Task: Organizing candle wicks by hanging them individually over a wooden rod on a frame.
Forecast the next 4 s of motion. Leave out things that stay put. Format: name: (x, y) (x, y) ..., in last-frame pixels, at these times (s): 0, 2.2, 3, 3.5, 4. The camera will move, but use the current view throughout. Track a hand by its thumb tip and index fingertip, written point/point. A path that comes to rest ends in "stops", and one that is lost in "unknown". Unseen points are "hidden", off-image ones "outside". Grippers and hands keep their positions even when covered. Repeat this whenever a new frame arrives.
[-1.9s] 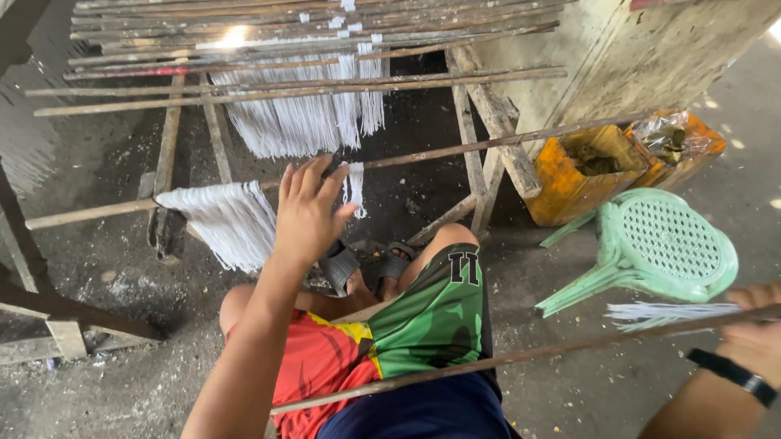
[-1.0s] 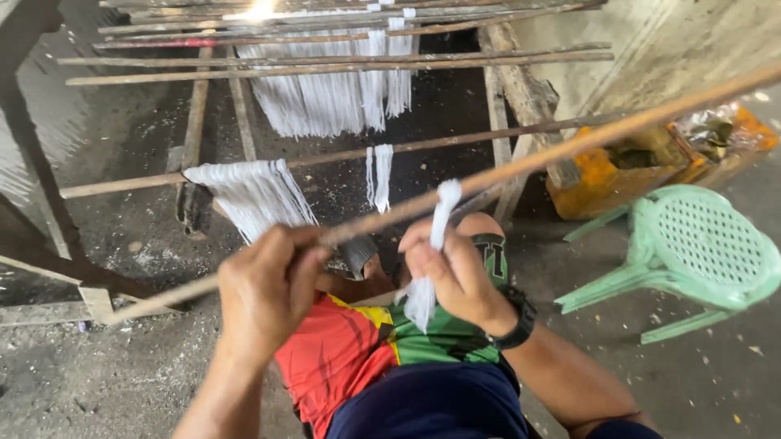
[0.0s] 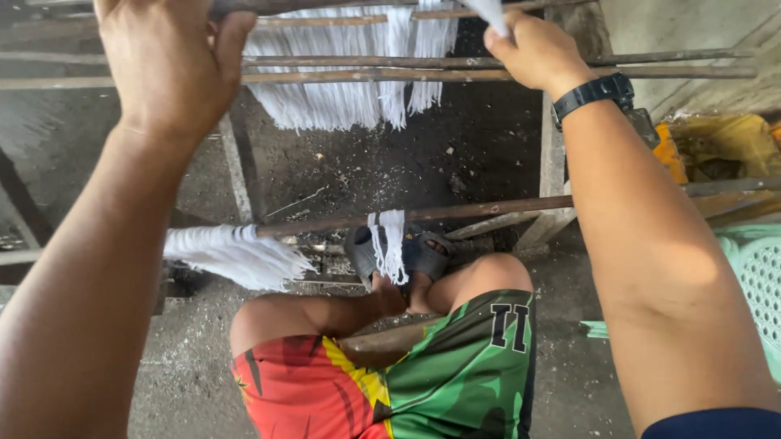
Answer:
long wooden rod: (372, 76) hidden (294, 296) outside (292, 380)
small bundle of white wicks: (389, 244) (389, 244) (401, 263) hidden hidden
left hand: (248, 13)/(215, 31) (81, 287)/(29, 275) outside outside outside
right hand: (488, 34)/(496, 39) (360, 215)/(403, 197) (398, 234)/(437, 221) unknown

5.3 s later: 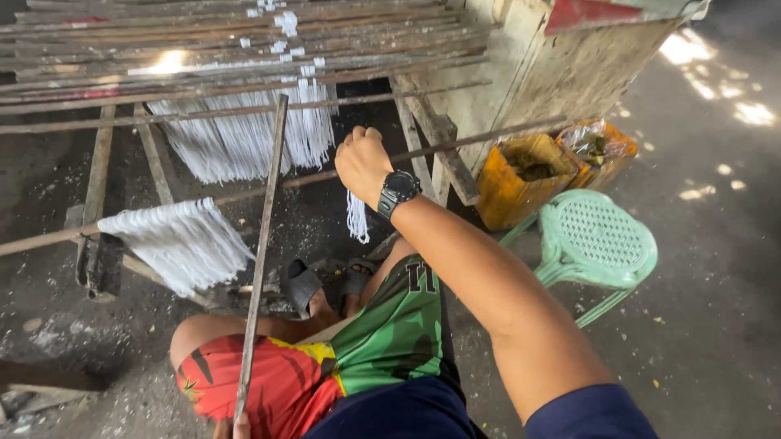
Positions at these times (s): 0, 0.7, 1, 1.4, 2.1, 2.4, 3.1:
long wooden rod: (261, 256) (258, 279) (277, 298) (290, 300) (277, 306) (271, 306) (248, 345)
left hand: (252, 397)/(252, 413) outside outside outside outside outside outside

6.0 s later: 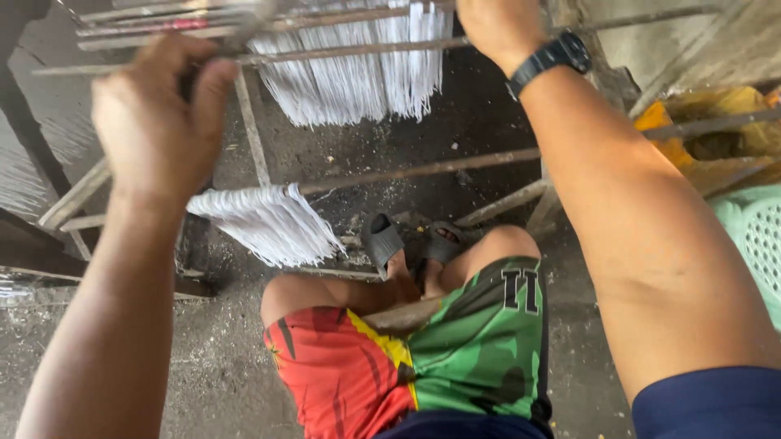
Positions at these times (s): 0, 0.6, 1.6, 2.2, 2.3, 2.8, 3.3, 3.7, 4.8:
long wooden rod: (250, 27) (344, 32) (369, 14) stops
small bundle of white wicks: hidden (460, 26) (378, 59) stops
thin wooden rod: (378, 49) (378, 49) (378, 49) (336, 122) (329, 120) (407, 73) (353, 92) (344, 78) (342, 78)
left hand: (218, 57)/(215, 62) (206, 45)/(194, 50) (273, 46)/(261, 33) (279, 90)/(254, 90) (268, 100)/(244, 99) (285, 186)/(265, 191) (281, 183)/(262, 193) (262, 181)/(262, 186) (273, 188)/(273, 177)
right hand: (451, 11)/(452, 15) (501, 37)/(511, 33) (494, 29)/(508, 9) (450, 94)/(452, 82) (443, 114)/(443, 99) (455, 87)/(460, 80) (451, 79)/(459, 76) (371, 104)/(373, 84) (387, 209)/(398, 185)

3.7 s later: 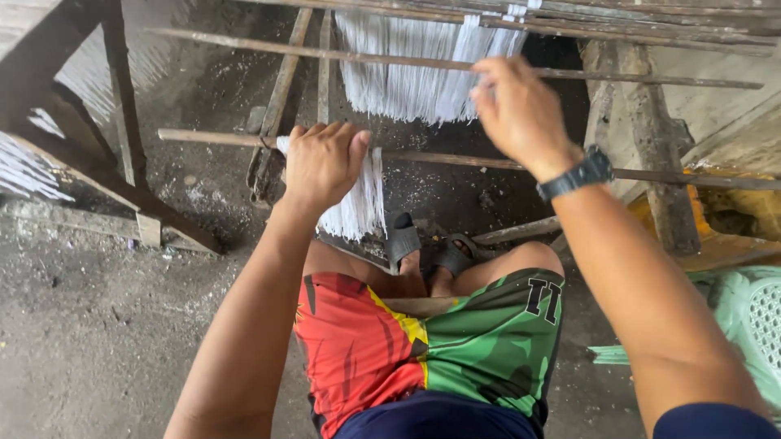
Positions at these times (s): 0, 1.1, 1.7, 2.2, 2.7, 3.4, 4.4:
few strands of white wick: hidden (454, 198) (503, 215) (490, 225) (500, 209) (498, 207) (483, 219)
left hand: (365, 131)/(355, 140) (371, 141)/(366, 134) (420, 182)/(430, 193) (483, 214)/(480, 201) (501, 221)/(494, 214) (496, 203)/(488, 179) (477, 218)/(480, 218)
right hand: (474, 90)/(478, 74) (457, 189)/(470, 171) (501, 204)/(498, 192) (501, 206)/(502, 203) (515, 201)/(495, 212) (509, 197)/(503, 206) (490, 204)/(488, 207)

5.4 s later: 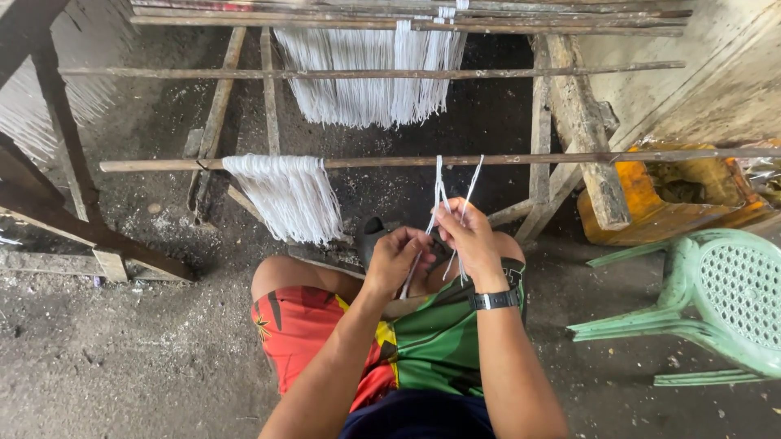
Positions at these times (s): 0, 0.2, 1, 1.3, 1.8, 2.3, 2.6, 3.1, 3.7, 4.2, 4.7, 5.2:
few strands of white wick: (437, 213) (436, 212) (435, 202) (440, 217) (444, 208) (433, 215) (468, 222) (461, 221) (459, 221) (464, 218) (455, 219) (457, 222)
single white wick: hidden hidden hidden hidden hidden hidden (405, 191) (408, 215) (412, 199) stops
left hand: (423, 237)/(429, 240) (422, 237)/(428, 241) (423, 232)/(420, 238) (391, 280)/(386, 282) (390, 226)/(402, 230) (427, 221)/(423, 215) (395, 197)/(403, 198) (400, 264)/(401, 275) (440, 228)/(437, 221) (420, 213)/(423, 218) (444, 247)/(442, 245) (444, 249)/(442, 251)
right hand: (437, 210)/(436, 211) (430, 217)/(434, 217) (424, 220)/(419, 213) (434, 219)/(429, 214) (444, 215)/(450, 208) (431, 226)/(428, 222) (471, 211)/(462, 215) (464, 220)/(458, 219) (458, 221)/(453, 218) (463, 224)/(461, 218) (453, 232)/(454, 223) (453, 234)/(449, 232)

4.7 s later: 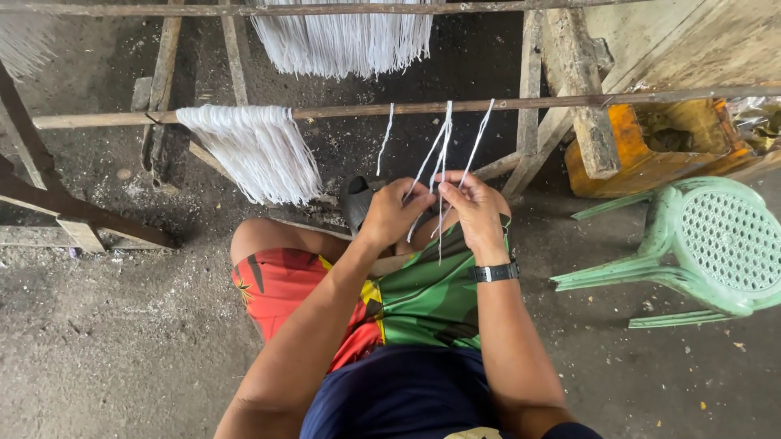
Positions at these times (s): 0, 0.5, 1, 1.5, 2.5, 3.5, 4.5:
few strands of white wick: (441, 171) (442, 174) (447, 165) (445, 167) (451, 160) (440, 170) (455, 130)
left hand: (429, 200)/(428, 198) (430, 203)/(428, 205) (445, 219)/(435, 219) (446, 182)/(438, 169) (445, 162)/(447, 162) (404, 209)/(406, 207) (464, 155)/(460, 119)
right hand: (438, 184)/(440, 174) (438, 185)/(434, 184) (442, 181)/(435, 172) (444, 186)/(435, 182) (445, 189)/(442, 179) (470, 186)/(452, 178) (546, 116)/(550, 93)

